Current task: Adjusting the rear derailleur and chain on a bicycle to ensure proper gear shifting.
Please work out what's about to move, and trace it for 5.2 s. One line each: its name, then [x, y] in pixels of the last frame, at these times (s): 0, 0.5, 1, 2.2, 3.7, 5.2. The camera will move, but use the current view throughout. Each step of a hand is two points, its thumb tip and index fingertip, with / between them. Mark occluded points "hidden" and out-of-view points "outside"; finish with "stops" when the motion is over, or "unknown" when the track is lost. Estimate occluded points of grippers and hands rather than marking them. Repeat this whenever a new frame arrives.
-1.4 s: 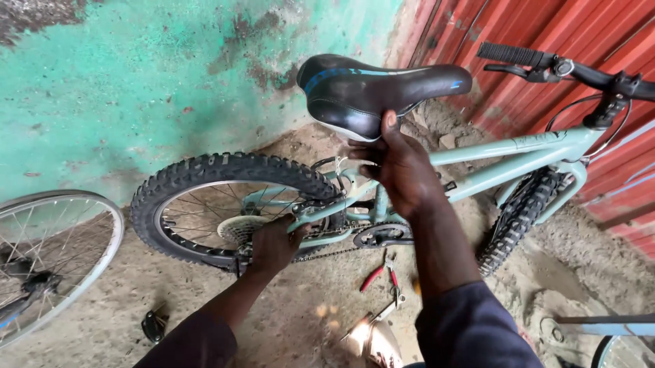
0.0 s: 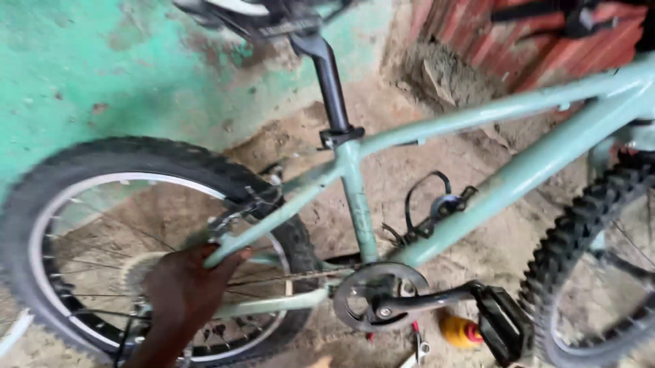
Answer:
mint green bicycle: [356, 199] [341, 203] [331, 219] [284, 257] [323, 198] [338, 192]
left hand: [244, 252]/[218, 251] [252, 223]/[238, 252] [253, 236]/[246, 248] [128, 364]/[147, 349] [154, 214]/[162, 220] [143, 208]/[161, 207]

